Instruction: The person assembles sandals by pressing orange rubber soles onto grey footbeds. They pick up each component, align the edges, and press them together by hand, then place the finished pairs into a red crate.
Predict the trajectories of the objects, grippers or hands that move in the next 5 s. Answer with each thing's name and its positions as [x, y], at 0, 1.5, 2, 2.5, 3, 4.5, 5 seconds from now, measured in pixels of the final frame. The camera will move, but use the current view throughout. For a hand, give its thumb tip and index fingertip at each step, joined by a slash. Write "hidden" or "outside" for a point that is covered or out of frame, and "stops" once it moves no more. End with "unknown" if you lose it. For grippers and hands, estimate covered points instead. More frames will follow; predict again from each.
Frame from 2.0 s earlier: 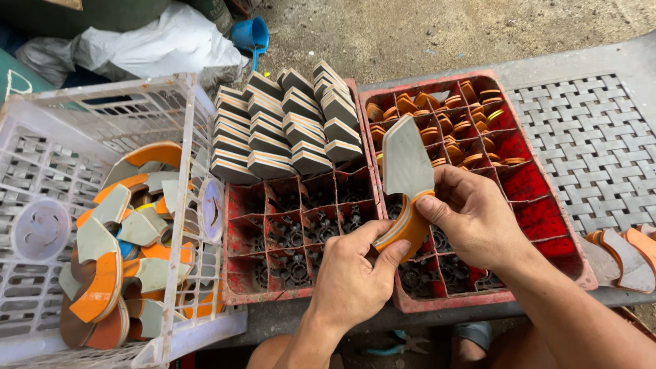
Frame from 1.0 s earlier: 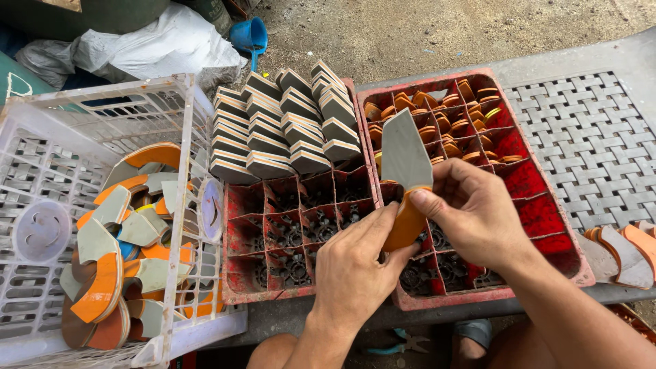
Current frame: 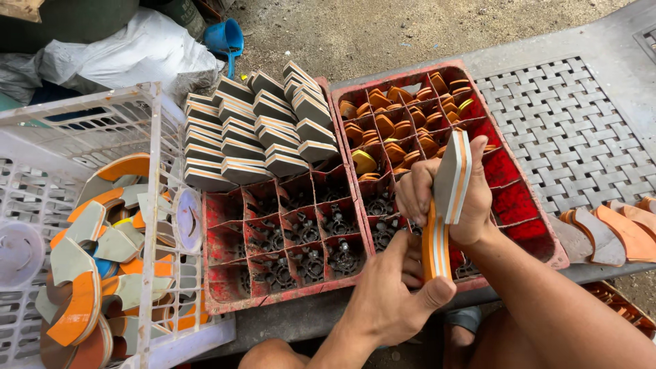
grey curved layered footbed: [447, 195] [415, 211] [407, 219] [381, 219] [371, 227] [364, 272] [367, 273]
orange curved rubber sole: [447, 251] [422, 257] [415, 260] [396, 250] [388, 250] [387, 255] [391, 271]
left hand: [450, 290]/[428, 253] [422, 264]/[436, 263] [422, 263]/[426, 269] [410, 264]/[401, 283] [408, 262]/[396, 288] [394, 297]/[396, 272] [398, 304]/[402, 290]
right hand: [495, 140]/[436, 204] [449, 137]/[400, 200] [430, 143]/[396, 207] [406, 211]/[372, 223] [394, 213]/[363, 225] [382, 279]/[375, 225] [395, 261]/[373, 254]

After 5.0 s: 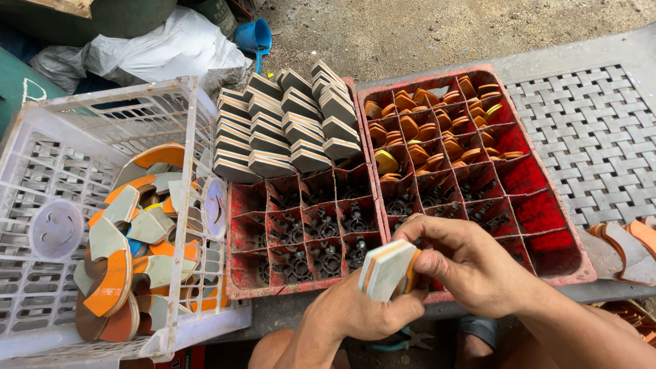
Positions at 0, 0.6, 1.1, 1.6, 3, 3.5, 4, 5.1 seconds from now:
grey curved layered footbed: [388, 271] [374, 212] [375, 238] [379, 208] [393, 178] [396, 172] [398, 169] [408, 188]
orange curved rubber sole: [412, 271] [395, 232] [395, 224] [395, 231] [406, 211] [402, 223] [401, 217] [410, 234]
left hand: [417, 303]/[422, 290] [408, 238]/[402, 213] [403, 239]/[397, 219] [412, 233]/[405, 220] [396, 228]/[386, 203] [399, 239]/[400, 233] [406, 232]/[394, 222] [415, 251]/[407, 238]
right hand: [418, 260]/[394, 252] [410, 231]/[402, 210] [399, 248]/[400, 219] [400, 226]/[399, 212] [402, 222]/[408, 198] [418, 192]/[413, 178] [408, 199]/[401, 187] [418, 201]/[416, 215]

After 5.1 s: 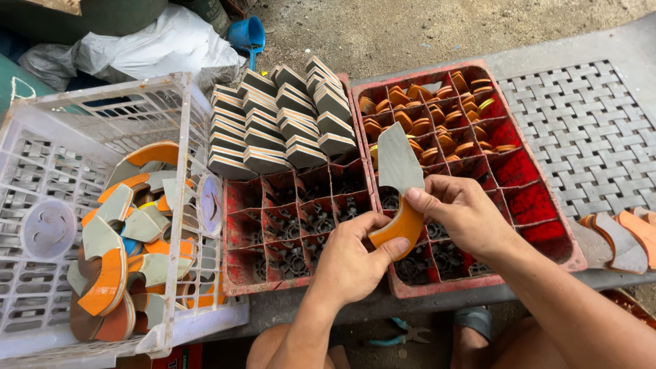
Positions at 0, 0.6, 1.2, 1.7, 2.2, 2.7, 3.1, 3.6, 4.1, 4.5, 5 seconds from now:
grey curved layered footbed: [401, 179] [416, 276] [392, 225] [410, 274] [406, 287] [436, 290] [445, 270] [392, 253] [385, 251] [395, 236] [396, 234]
orange curved rubber sole: [404, 225] [400, 275] [384, 207] [409, 238] [396, 237] [436, 237] [452, 212] [397, 211] [390, 214] [400, 212] [401, 210]
left hand: [408, 241]/[401, 230] [390, 257]/[391, 250] [331, 193]/[373, 221] [367, 192]/[407, 229] [413, 228]/[428, 245] [377, 223]/[440, 241] [438, 288]/[469, 233] [408, 275]/[398, 193] [395, 270]/[398, 197] [418, 279]/[380, 187] [418, 282]/[372, 184]
right hand: [411, 192]/[410, 207] [419, 297]/[417, 258] [391, 251]/[402, 237] [481, 206]/[400, 214] [422, 226]/[386, 222] [539, 162]/[444, 213] [554, 125]/[478, 167] [417, 215]/[379, 202] [412, 219]/[380, 194] [405, 235]/[389, 195] [404, 239]/[393, 193]

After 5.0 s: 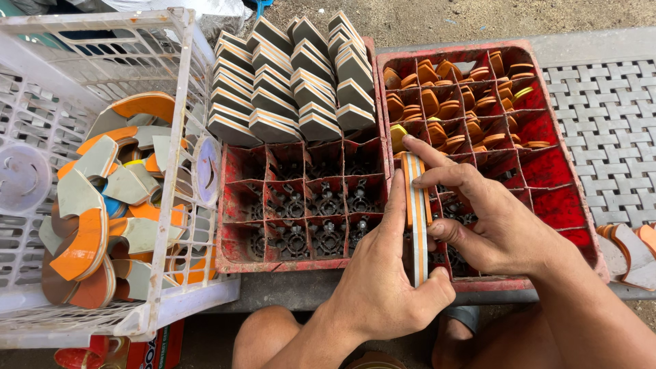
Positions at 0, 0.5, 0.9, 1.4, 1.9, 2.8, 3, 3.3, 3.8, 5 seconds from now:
grey curved layered footbed: [417, 225] [427, 226] [447, 237] [454, 239] [454, 241] [455, 245] [456, 248] [462, 248] [460, 246] [459, 234]
orange curved rubber sole: [426, 200] [438, 204] [461, 223] [468, 226] [469, 228] [472, 231] [473, 236] [480, 235] [476, 233] [479, 218]
left hand: [437, 280]/[395, 167] [435, 282]/[403, 167] [436, 285]/[437, 191] [435, 290]/[447, 191] [435, 295]/[447, 191] [439, 291]/[454, 194] [437, 292]/[452, 206] [438, 298]/[457, 203] [437, 294]/[458, 203] [442, 287]/[447, 198]
right hand: [427, 232]/[419, 180] [443, 232]/[428, 184] [443, 241]/[434, 195] [453, 259]/[444, 199] [459, 264]/[443, 202] [460, 253]/[448, 205] [461, 254]/[455, 211] [463, 268]/[458, 212] [483, 256]/[455, 209] [511, 299]/[473, 137]

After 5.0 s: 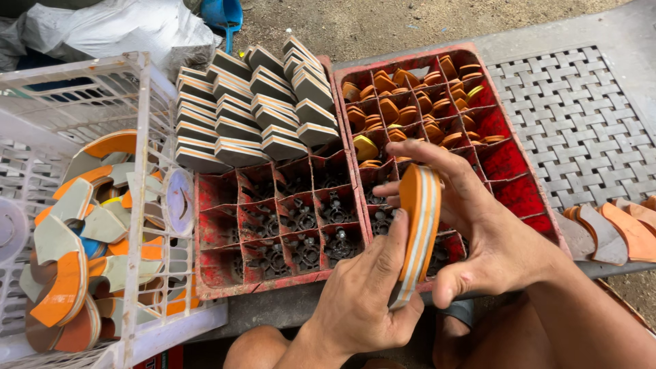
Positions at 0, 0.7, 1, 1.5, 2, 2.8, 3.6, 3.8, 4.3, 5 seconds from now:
grey curved layered footbed: [417, 238] [398, 227] [365, 224] [346, 228] [351, 230] [353, 232] [355, 230] [354, 230] [358, 231] [370, 227]
orange curved rubber sole: [434, 220] [414, 213] [422, 208] [451, 184] [459, 175] [457, 170] [435, 165] [433, 165] [431, 168] [441, 180]
left hand: [410, 290]/[398, 206] [407, 280]/[379, 198] [385, 281]/[365, 188] [357, 282]/[355, 192] [361, 285]/[358, 189] [368, 285]/[361, 190] [375, 277]/[359, 186] [373, 277]/[359, 186] [380, 276]/[364, 182] [383, 286]/[370, 186]
right hand: [450, 298]/[413, 146] [411, 275]/[409, 147] [431, 276]/[417, 152] [500, 223]/[427, 151] [504, 189]/[424, 156] [498, 173]/[425, 152] [456, 165]/[448, 153] [461, 159]/[446, 155] [455, 165]/[444, 153] [405, 243]/[432, 149]

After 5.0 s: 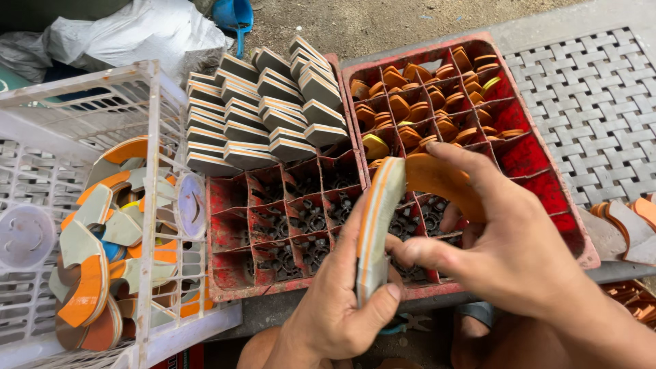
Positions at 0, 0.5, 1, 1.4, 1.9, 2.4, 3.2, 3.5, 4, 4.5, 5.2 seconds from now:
grey curved layered footbed: [375, 231] [403, 237] [371, 237] [366, 245] [361, 236] [364, 239] [377, 240] [372, 247] [386, 248] [380, 240] [369, 238]
orange curved rubber sole: [448, 180] [459, 199] [491, 197] [520, 201] [506, 191] [506, 195] [419, 219] [398, 215] [439, 211] [404, 236] [430, 233]
left hand: [390, 292]/[374, 189] [406, 299]/[388, 199] [371, 292]/[387, 192] [360, 309]/[390, 207] [355, 304]/[377, 195] [363, 305]/[379, 202] [395, 289]/[385, 195] [391, 287]/[385, 194] [398, 291]/[396, 199] [394, 290]/[380, 192] [378, 286]/[368, 195]
right hand: [412, 246]/[437, 148] [425, 231]/[444, 162] [497, 204]/[479, 159] [527, 213]/[493, 163] [549, 175]/[482, 156] [550, 176]/[484, 160] [417, 250]/[418, 201] [418, 232]/[417, 198] [445, 207]/[451, 198] [409, 236]/[427, 221] [436, 217]/[442, 207]

